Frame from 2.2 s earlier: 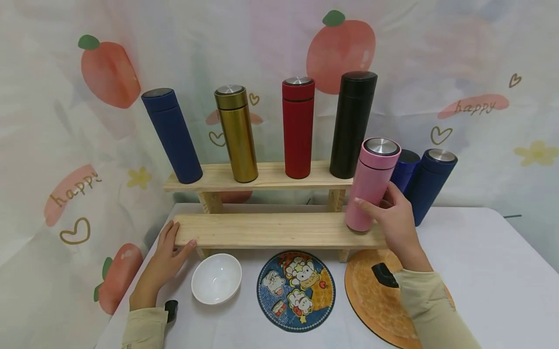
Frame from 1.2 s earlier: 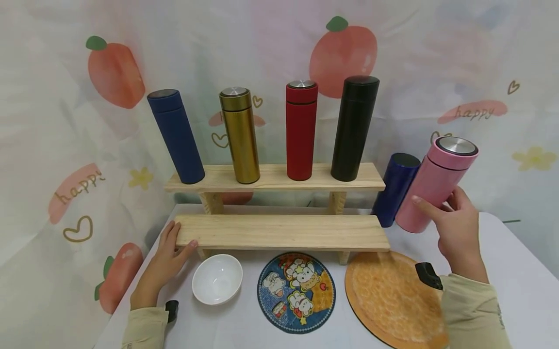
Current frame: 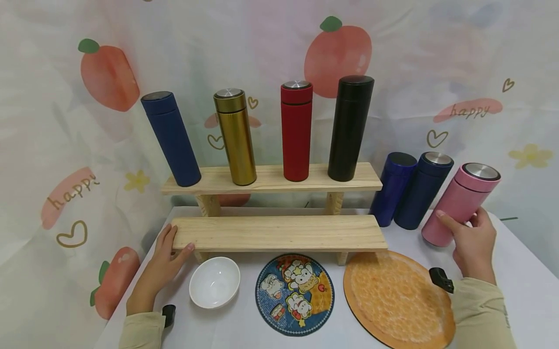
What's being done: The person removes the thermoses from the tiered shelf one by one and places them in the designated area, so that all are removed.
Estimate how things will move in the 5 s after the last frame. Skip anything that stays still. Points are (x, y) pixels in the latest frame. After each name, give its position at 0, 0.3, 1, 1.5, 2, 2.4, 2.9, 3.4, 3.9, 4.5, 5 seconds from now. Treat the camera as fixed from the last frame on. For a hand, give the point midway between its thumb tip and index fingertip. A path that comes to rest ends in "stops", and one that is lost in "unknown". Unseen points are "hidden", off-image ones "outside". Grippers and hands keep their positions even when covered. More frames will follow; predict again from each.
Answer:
pink thermos: (459, 206) (464, 210) (459, 206) (460, 195) (458, 190) (455, 191) stops
right hand: (458, 203) (462, 208) (461, 206) (460, 196) (459, 193) (469, 188) (501, 154) (468, 128) (407, 126) (364, 132) (356, 129)

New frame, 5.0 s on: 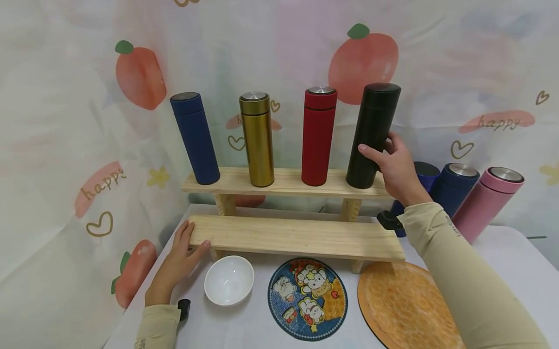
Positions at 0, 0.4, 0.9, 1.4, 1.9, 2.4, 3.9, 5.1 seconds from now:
black thermos: (372, 136) (374, 140) (394, 139) (417, 145) (442, 161) (444, 183) (431, 218) (427, 220)
right hand: (378, 135) (382, 139) (398, 142) (420, 150) (445, 164) (447, 183) (433, 216) (427, 228)

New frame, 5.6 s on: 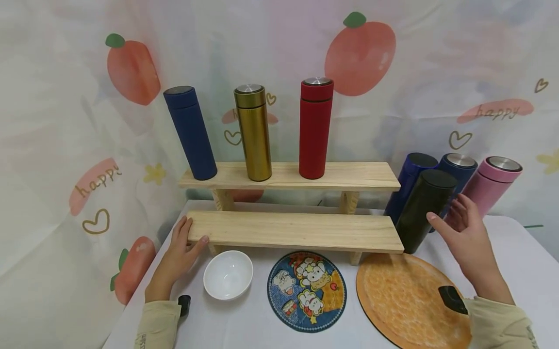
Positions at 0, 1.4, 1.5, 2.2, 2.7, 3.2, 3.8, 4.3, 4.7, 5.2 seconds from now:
red thermos: (314, 128) (314, 128) (314, 128) (314, 128) (314, 128) (315, 128) (314, 129) (315, 132) (316, 135) (326, 148)
right hand: (451, 203) (421, 158) (414, 154) (369, 138) (343, 133) (327, 134) (322, 136) (322, 138) (324, 143) (334, 155)

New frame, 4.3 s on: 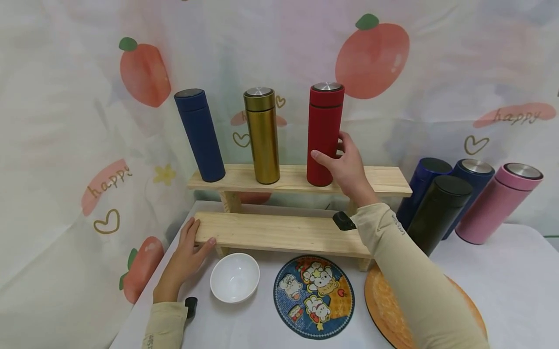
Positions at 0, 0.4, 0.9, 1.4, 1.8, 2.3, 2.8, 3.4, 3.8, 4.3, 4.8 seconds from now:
red thermos: (323, 135) (325, 138) (335, 152) (359, 168) (385, 177) (406, 186) (440, 192) (470, 196) (511, 200) (522, 203) (512, 210)
right hand: (331, 141) (332, 146) (343, 159) (365, 174) (388, 183) (410, 191) (440, 196) (464, 201) (499, 203) (509, 206) (503, 213)

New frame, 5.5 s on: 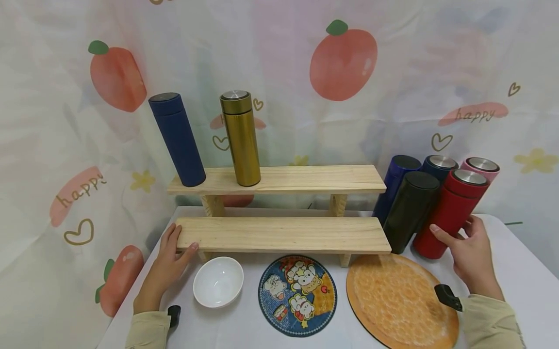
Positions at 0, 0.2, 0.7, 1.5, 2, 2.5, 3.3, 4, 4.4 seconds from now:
right hand: (453, 215) (451, 217) (447, 218) (484, 195) (478, 186) (404, 172) (332, 142) (293, 134) (279, 130)

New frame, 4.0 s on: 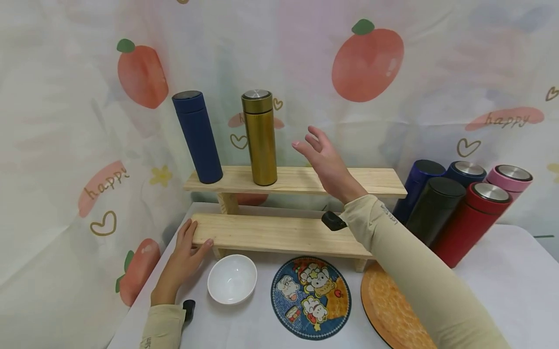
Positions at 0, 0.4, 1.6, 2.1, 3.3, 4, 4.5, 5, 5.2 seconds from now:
gold thermos: (260, 138) (260, 138) (261, 138) (265, 141) (291, 155) (316, 174) (335, 190) (354, 205) (364, 208)
right hand: (312, 135) (298, 130) (267, 131) (274, 134) (300, 150) (326, 170) (345, 186) (365, 201) (376, 204)

